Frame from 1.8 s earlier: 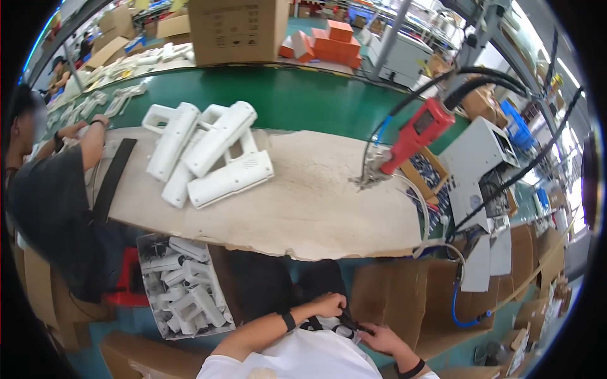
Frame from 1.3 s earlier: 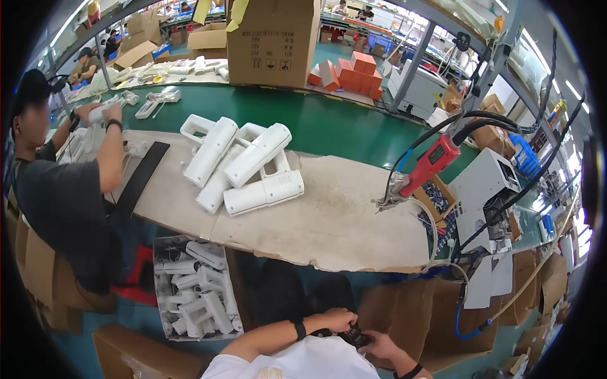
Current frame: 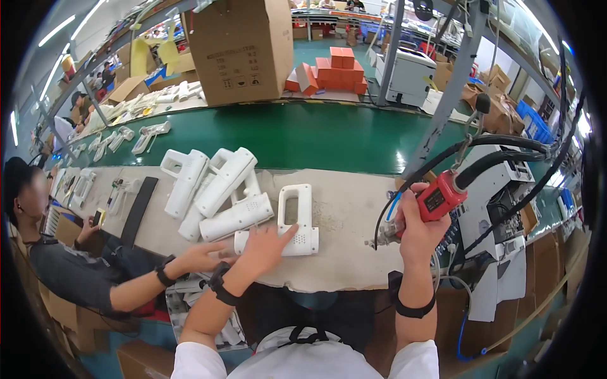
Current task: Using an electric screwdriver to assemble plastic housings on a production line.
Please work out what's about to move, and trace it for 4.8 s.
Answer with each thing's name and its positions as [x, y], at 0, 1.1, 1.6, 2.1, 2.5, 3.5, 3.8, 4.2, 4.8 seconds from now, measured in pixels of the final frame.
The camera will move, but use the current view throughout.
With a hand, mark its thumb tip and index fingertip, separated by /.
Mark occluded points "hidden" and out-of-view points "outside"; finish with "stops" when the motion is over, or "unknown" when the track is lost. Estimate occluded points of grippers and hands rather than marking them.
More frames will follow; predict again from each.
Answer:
red electric screwdriver: [432, 204] [400, 185] [372, 180] [389, 187] [370, 182] [360, 171] [384, 173] [366, 182] [378, 165]
white plastic gun-shaped housing: [292, 233] [285, 239] [287, 242] [283, 237] [284, 237] [318, 243] [313, 231] [318, 232] [343, 246]
left hand: [281, 254]/[293, 224] [329, 248]/[312, 229] [332, 249]/[316, 230] [324, 245]/[308, 225] [292, 251]/[284, 212] [326, 260]/[307, 226] [321, 248]/[302, 219] [321, 246]/[301, 215] [338, 257]/[319, 229]
right hand: [408, 192]/[415, 187] [364, 174]/[373, 170] [345, 173]/[349, 175] [356, 179]/[363, 177] [343, 179]/[348, 184] [333, 166]/[335, 170] [351, 166]/[354, 168] [342, 176]/[344, 180] [349, 159]/[352, 162]

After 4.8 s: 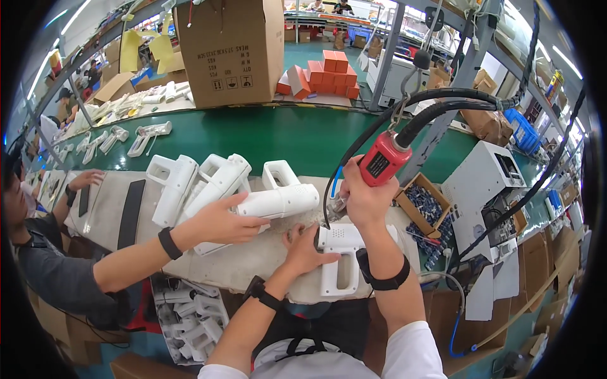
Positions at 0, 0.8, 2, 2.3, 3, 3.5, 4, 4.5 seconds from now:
red electric screwdriver: [377, 165] [377, 171] [406, 193] [445, 217] [423, 213] [364, 219] [416, 192] [416, 192]
white plastic gun-shaped housing: [343, 246] [341, 240] [343, 227] [346, 214] [338, 218] [331, 211] [287, 280] [405, 350]
left hand: [338, 257]/[319, 229] [335, 252]/[312, 216] [340, 252]/[316, 218] [338, 241]/[315, 208] [335, 239]/[317, 209] [326, 234]/[318, 207] [252, 311]/[240, 264] [241, 219]/[255, 178]
right hand: [349, 159]/[352, 162] [342, 168]/[345, 170] [374, 184]/[378, 185] [416, 212]/[421, 210] [388, 215]/[390, 215] [340, 222]/[345, 219] [369, 289]/[399, 258] [443, 364]/[430, 356]

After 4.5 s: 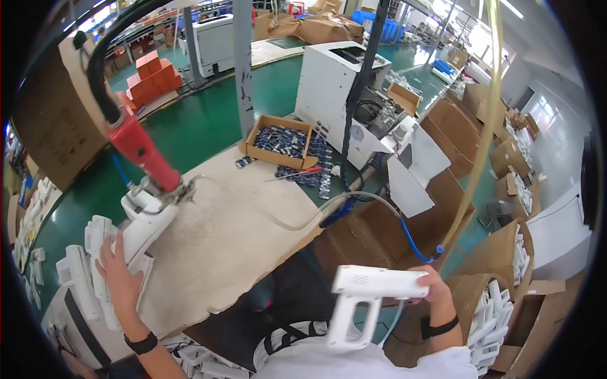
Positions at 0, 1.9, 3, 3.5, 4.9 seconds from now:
red electric screwdriver: [144, 155] [282, 123] [259, 130] [264, 125] [248, 135]
white plastic gun-shaped housing: [144, 226] [201, 248] stops
left hand: [134, 276]/[117, 234] [249, 234]/[219, 202] [247, 237]/[223, 215] [243, 229]/[220, 214] [242, 230]/[222, 219]
right hand: [420, 281]/[402, 280] [205, 135]/[210, 136] [194, 134]/[199, 138] [196, 129]/[199, 130] [187, 140]/[193, 142]

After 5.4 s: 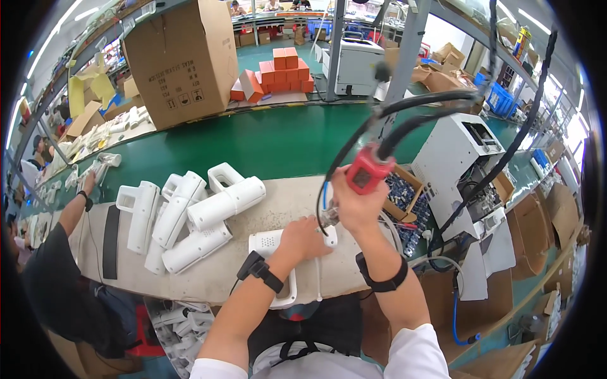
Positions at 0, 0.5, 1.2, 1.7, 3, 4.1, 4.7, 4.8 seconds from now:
red electric screwdriver: [363, 176] [367, 192] [340, 155] [325, 155] [341, 181] [313, 173] [305, 182] [331, 173]
white plastic gun-shaped housing: [282, 246] [281, 248] [292, 248] [291, 249] [297, 242] [310, 245] stops
left hand: [331, 248]/[318, 233] [330, 256]/[315, 229] [299, 267]/[282, 236] [300, 266]/[282, 235] [294, 259]/[268, 224] [304, 254]/[277, 223] [308, 260]/[282, 224] [307, 259]/[278, 222]
right hand: [336, 168]/[339, 174] [340, 187]/[343, 192] [303, 153]/[305, 157] [290, 153]/[290, 156] [305, 177]/[304, 178] [271, 173]/[272, 174] [268, 186]/[272, 185] [283, 177]/[283, 179]

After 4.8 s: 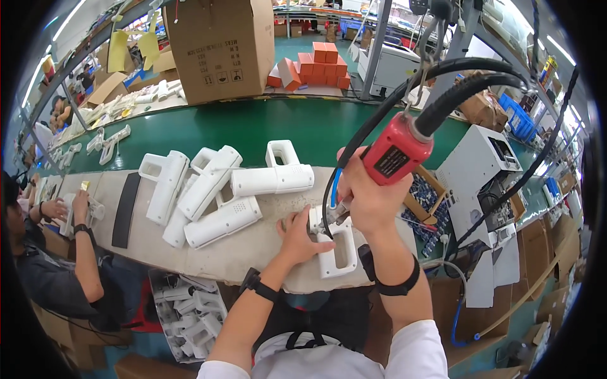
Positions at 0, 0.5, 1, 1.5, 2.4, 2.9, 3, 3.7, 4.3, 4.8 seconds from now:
red electric screwdriver: [390, 158] [345, 178] [424, 189] [418, 193] [422, 160] [418, 160] [418, 160] [418, 160] [418, 160] [458, 163]
white plastic gun-shaped housing: [338, 231] [339, 227] [338, 204] [334, 206] [323, 220] [336, 303] [376, 318] [455, 312] hidden hidden
white plastic gun-shaped housing: [273, 175] [273, 175] [273, 175] [273, 175] [273, 175] [273, 175] [273, 175] [293, 181] [318, 237] [312, 238]
left hand: [332, 249]/[307, 209] [339, 255]/[316, 217] [330, 231]/[308, 199] [326, 232]/[307, 201] [314, 245]/[299, 213] [256, 302]/[264, 255] [250, 251]/[250, 204] [254, 218]/[260, 186] [307, 292]/[308, 262] [341, 261]/[349, 235]
right hand: [345, 157]/[344, 159] [319, 177]/[323, 181] [391, 184]/[389, 184] [379, 188]/[379, 191] [379, 174]/[382, 168] [365, 330]/[347, 317] [406, 339]/[386, 328] [419, 349]/[410, 349] [349, 183]/[399, 138] [429, 159]/[437, 145]

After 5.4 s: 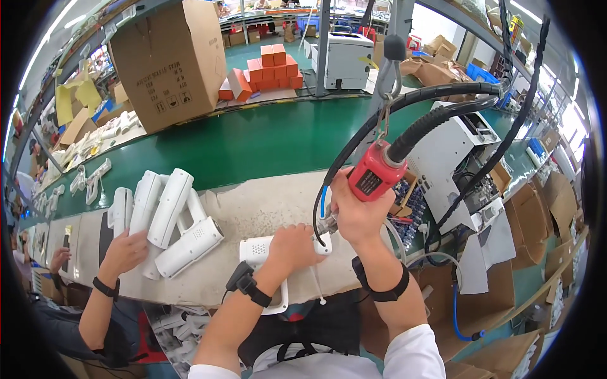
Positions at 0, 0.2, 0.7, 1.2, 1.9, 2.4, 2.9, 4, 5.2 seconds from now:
red electric screwdriver: [371, 177] [352, 178] [374, 184] [363, 185] [279, 166] [308, 173] [308, 176] [260, 172] [264, 198]
white plastic gun-shaped housing: [277, 255] [277, 254] [274, 250] [277, 249] [286, 250] [286, 241] [287, 240] [294, 243] [295, 237]
left hand: [325, 255]/[307, 238] [326, 256]/[306, 243] [319, 250]/[303, 230] [279, 271]/[263, 234] [292, 269]/[270, 234] [294, 258]/[272, 228] [281, 265]/[258, 232] [288, 258]/[255, 226] [297, 264]/[263, 227]
right hand: [335, 173]/[337, 177] [325, 173]/[327, 178] [334, 178]/[338, 183] [322, 177]/[326, 183] [258, 167]/[265, 177] [279, 173]/[281, 177] [275, 170]/[278, 176] [232, 173]/[235, 177] [243, 196]/[249, 201]

